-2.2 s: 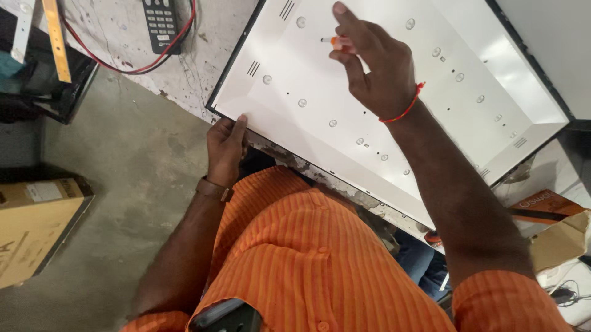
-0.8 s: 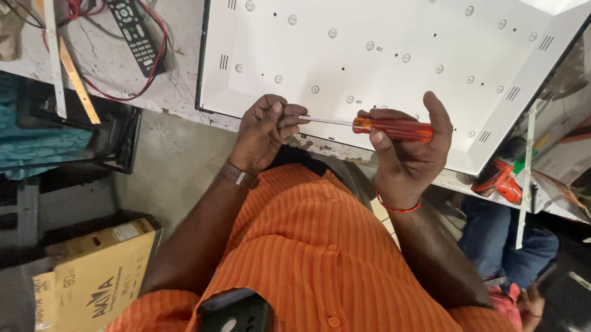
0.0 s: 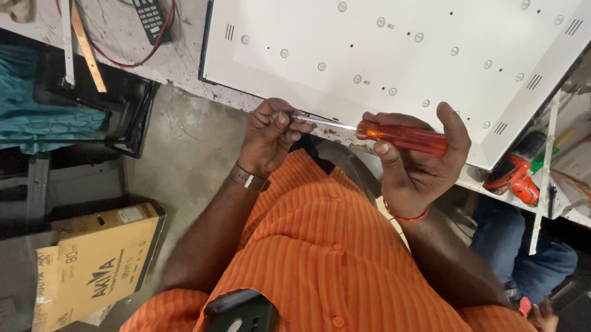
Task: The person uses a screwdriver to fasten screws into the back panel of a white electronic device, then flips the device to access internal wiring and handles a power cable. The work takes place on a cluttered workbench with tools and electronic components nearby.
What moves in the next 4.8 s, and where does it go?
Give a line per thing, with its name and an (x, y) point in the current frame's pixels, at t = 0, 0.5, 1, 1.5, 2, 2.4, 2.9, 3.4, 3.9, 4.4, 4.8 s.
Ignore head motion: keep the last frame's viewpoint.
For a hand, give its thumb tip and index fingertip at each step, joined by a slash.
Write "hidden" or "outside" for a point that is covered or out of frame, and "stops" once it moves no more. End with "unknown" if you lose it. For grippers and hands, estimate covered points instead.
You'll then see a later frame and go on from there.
red-handled screwdriver: (377, 133) (365, 131) (358, 128) (344, 115) (292, 69) (268, 65) (238, 63) hidden hidden hidden (242, 46)
small dark screw: (295, 115) (291, 117) (291, 110) (284, 102) (221, 43) (209, 48) (189, 47) (210, 50) hidden hidden hidden
left hand: (282, 114)/(289, 110) (287, 116)/(291, 112) (289, 112)/(294, 109) (284, 106)/(293, 102) (258, 107)/(260, 124) (265, 92)/(269, 107) (266, 93)/(271, 98) (268, 95)/(271, 103) stops
right hand: (382, 143)/(442, 111) (374, 144)/(432, 110) (368, 146)/(422, 118) (359, 137)/(403, 106) (319, 87)/(335, 57) (306, 77)/(307, 50) (287, 85)/(279, 53) (275, 78)/(262, 48) (276, 77)/(261, 51) (276, 87)/(265, 51) (275, 76)/(251, 53)

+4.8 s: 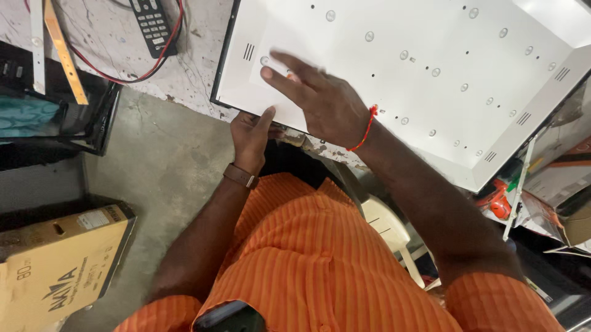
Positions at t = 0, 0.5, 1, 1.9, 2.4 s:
red-handled screwdriver: (292, 77) (315, 94) (538, 154) outside outside
white TV backlight panel: (402, 61) (422, 58) (470, 71) (451, 66) (498, 89)
left hand: (273, 107)/(275, 109) (276, 103)/(277, 99) (302, 128)/(293, 129) (337, 133)/(343, 129) (353, 145)/(368, 139)
right hand: (292, 92)/(276, 69) (290, 98)/(271, 80) (436, 122)/(442, 120) (445, 179)/(467, 163) (469, 193)/(476, 187)

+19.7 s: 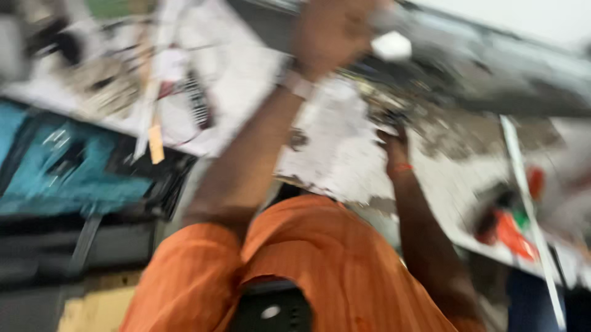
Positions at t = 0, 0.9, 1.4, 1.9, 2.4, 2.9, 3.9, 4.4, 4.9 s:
white TV backlight panel: hidden (379, 164) (371, 152) (368, 150) (417, 121) stops
thin black plastic frame: (111, 184) (111, 184) (111, 184) (111, 184) (111, 184) (111, 184) outside (12, 175) (59, 193)
right hand: (382, 134)/(391, 119) (351, 198)/(344, 201) (363, 212)/(359, 212) (365, 221)/(361, 217) (358, 199)/(356, 198) (288, 203)/(290, 203) (231, 203)/(234, 203) (61, 124)/(61, 117) unknown

